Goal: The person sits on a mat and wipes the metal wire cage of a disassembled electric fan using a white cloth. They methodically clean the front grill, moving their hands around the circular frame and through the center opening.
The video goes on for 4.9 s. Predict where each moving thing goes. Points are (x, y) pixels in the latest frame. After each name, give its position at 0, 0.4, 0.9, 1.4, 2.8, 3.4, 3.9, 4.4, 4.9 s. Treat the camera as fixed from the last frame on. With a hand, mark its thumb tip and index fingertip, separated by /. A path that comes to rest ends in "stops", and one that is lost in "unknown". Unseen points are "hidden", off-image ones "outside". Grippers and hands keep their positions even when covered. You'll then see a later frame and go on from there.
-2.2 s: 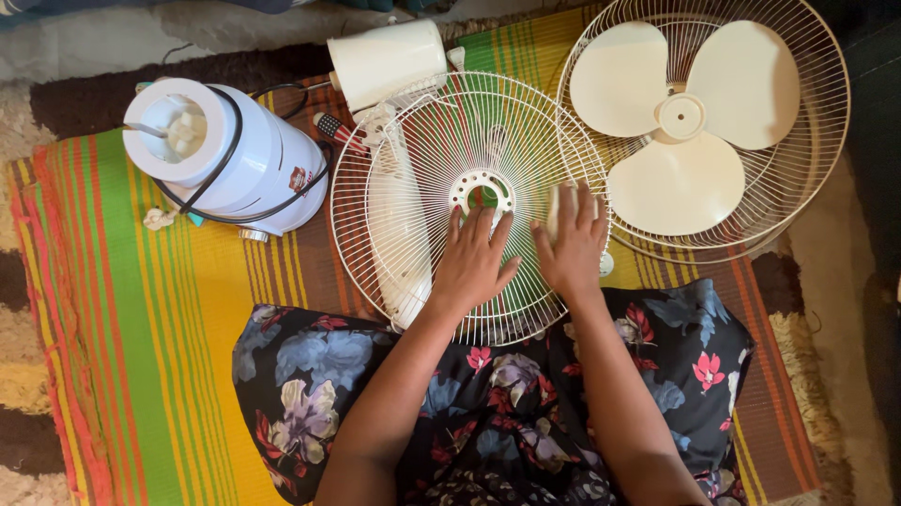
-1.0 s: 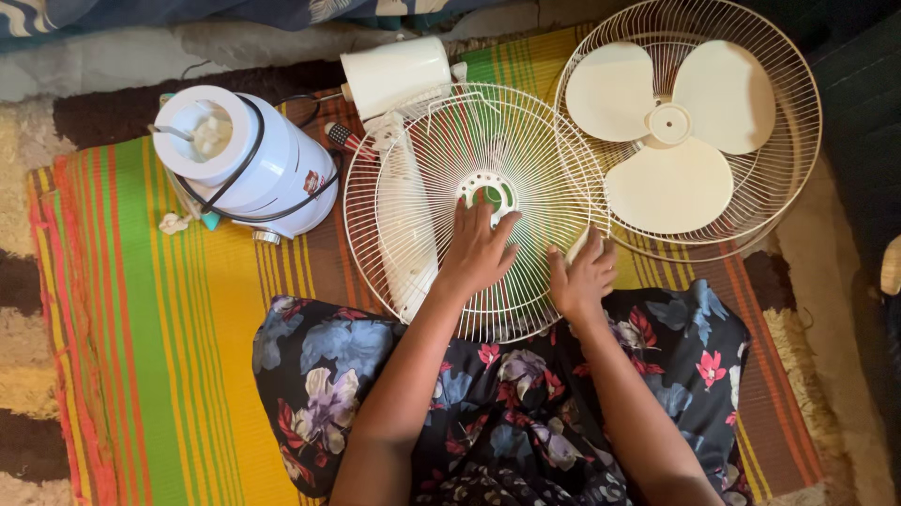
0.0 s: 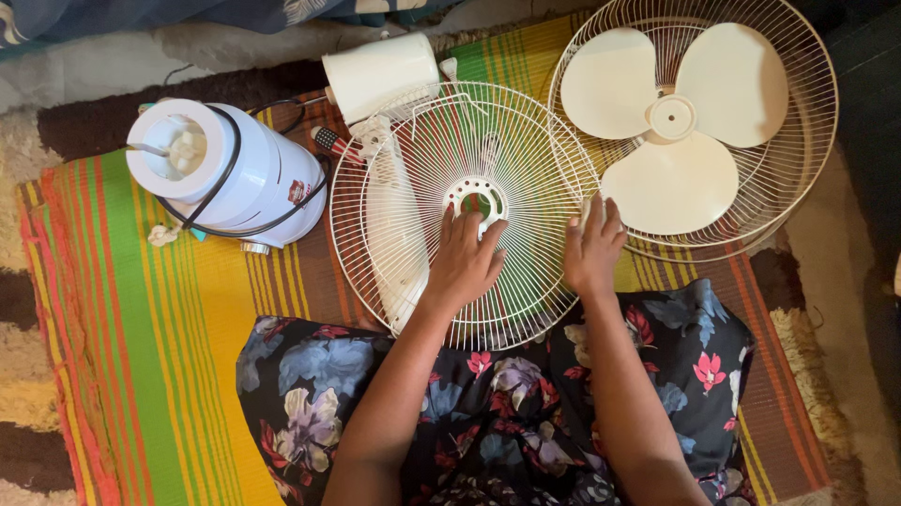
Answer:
small white cloth: (588, 214) (580, 217) (552, 217) (591, 208) (583, 207) (566, 212) (574, 211) (581, 227) (575, 239)
right hand: (578, 219)/(602, 195) (549, 226)/(577, 192) (519, 240)/(536, 203) (570, 215)/(597, 189) (569, 218)/(595, 190) (533, 233)/(558, 197) (544, 223)/(580, 189) (554, 231)/(587, 208) (558, 239)/(590, 220)

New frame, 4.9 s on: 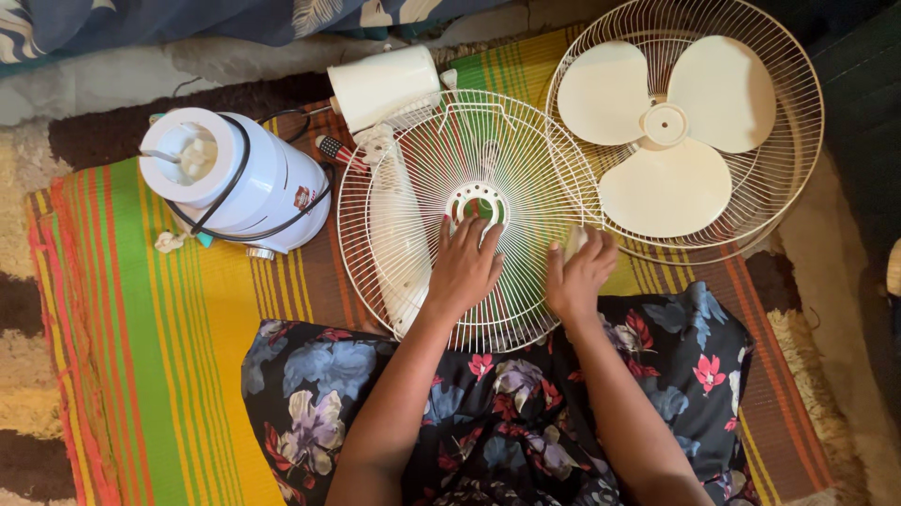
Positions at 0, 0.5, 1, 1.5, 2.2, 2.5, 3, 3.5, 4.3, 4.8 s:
small white cloth: (576, 243) (561, 234) (584, 222) (592, 226) (575, 217) (589, 214) (570, 219) (558, 208) (582, 214) (579, 232)
right hand: (559, 243)/(590, 225) (513, 257)/(540, 218) (547, 231)/(590, 201) (546, 230)/(590, 204) (527, 235)/(557, 199) (557, 220)/(598, 197) (520, 243)/(548, 206) (542, 229)/(536, 204) (577, 228)/(581, 200) (573, 245)/(590, 216)

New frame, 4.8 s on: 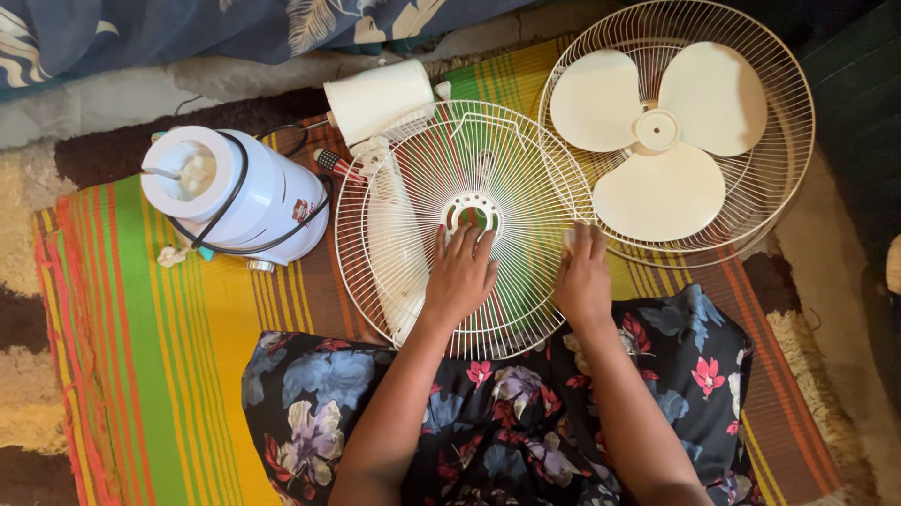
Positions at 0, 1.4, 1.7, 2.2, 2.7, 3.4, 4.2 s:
small white cloth: (573, 238) (588, 240) (580, 234) (535, 231) (529, 230) (573, 230) (591, 232)
right hand: (567, 251)/(583, 222) (585, 246)/(591, 237) (579, 246)/(583, 235) (531, 256)/(528, 237) (529, 249)/(524, 236) (578, 244)/(573, 232) (591, 244)/(591, 235)

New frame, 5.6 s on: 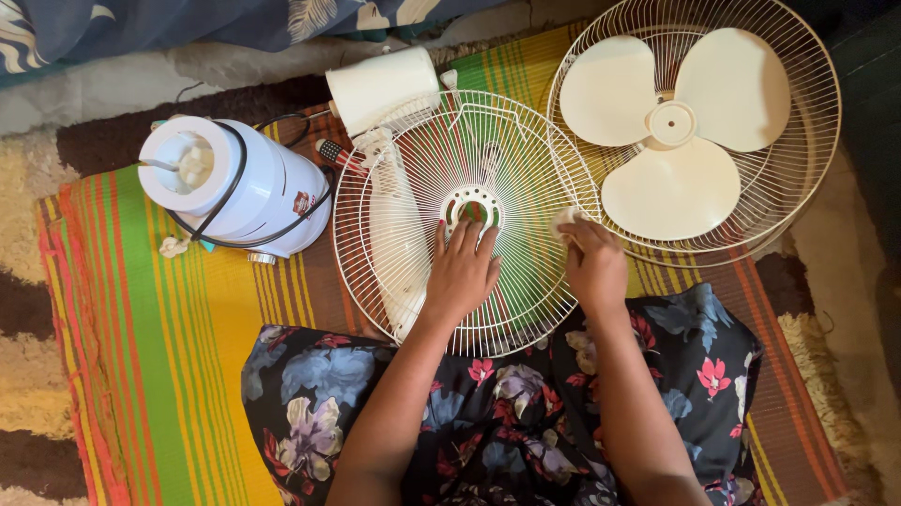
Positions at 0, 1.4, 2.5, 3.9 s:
small white cloth: (567, 222) (537, 227) (535, 226) (579, 204)
right hand: (573, 240)/(564, 226) (545, 249)/(530, 235) (549, 248)/(531, 234) (583, 220)/(577, 197)

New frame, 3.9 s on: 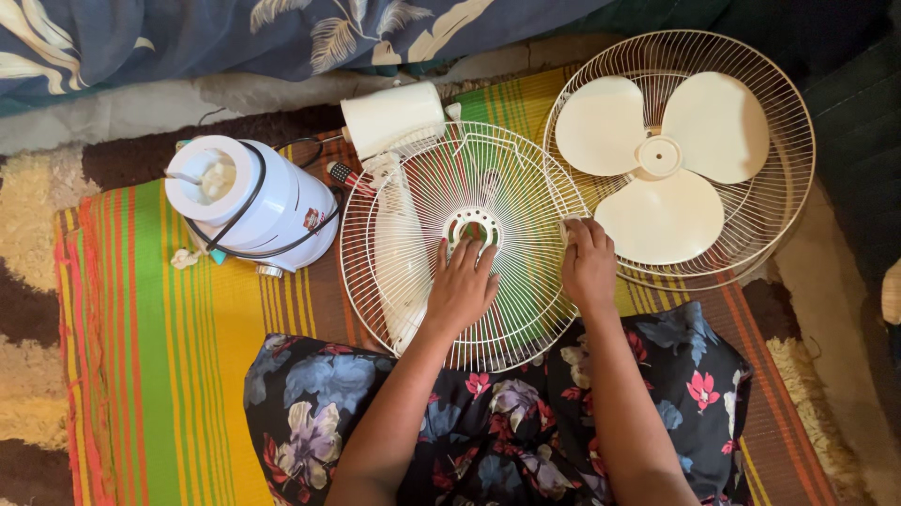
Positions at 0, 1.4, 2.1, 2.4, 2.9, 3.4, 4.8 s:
small white cloth: (572, 226) (541, 270) (537, 266) (553, 269) (580, 277) (564, 268) (573, 244)
right hand: (575, 242)/(570, 220) (523, 295)/(530, 268) (541, 294)/(526, 267) (556, 293)/(544, 270) (580, 290)/(574, 277) (553, 284)/(566, 260) (570, 269)/(573, 239)

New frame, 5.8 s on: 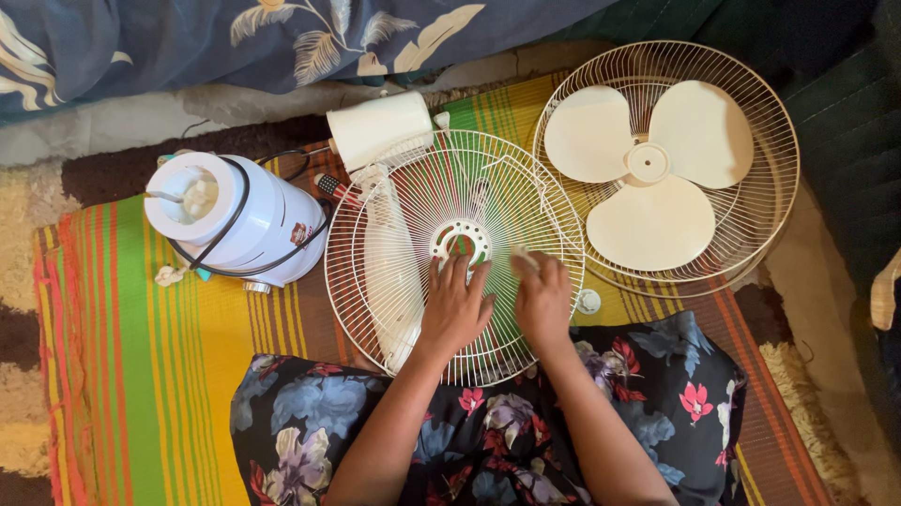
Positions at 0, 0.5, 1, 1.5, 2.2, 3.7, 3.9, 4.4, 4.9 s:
small white cloth: (524, 260) (570, 252) (573, 251) (524, 259) (558, 257) (518, 277) (545, 280) (579, 280) (566, 270)
right hand: (527, 269)/(518, 254) (576, 271)/(567, 248) (578, 270)/(583, 239) (533, 284)/(516, 257) (571, 272)/(560, 254) (527, 291)/(524, 269) (547, 286)/(553, 274) (576, 288)/(589, 277) (552, 286)/(573, 267)

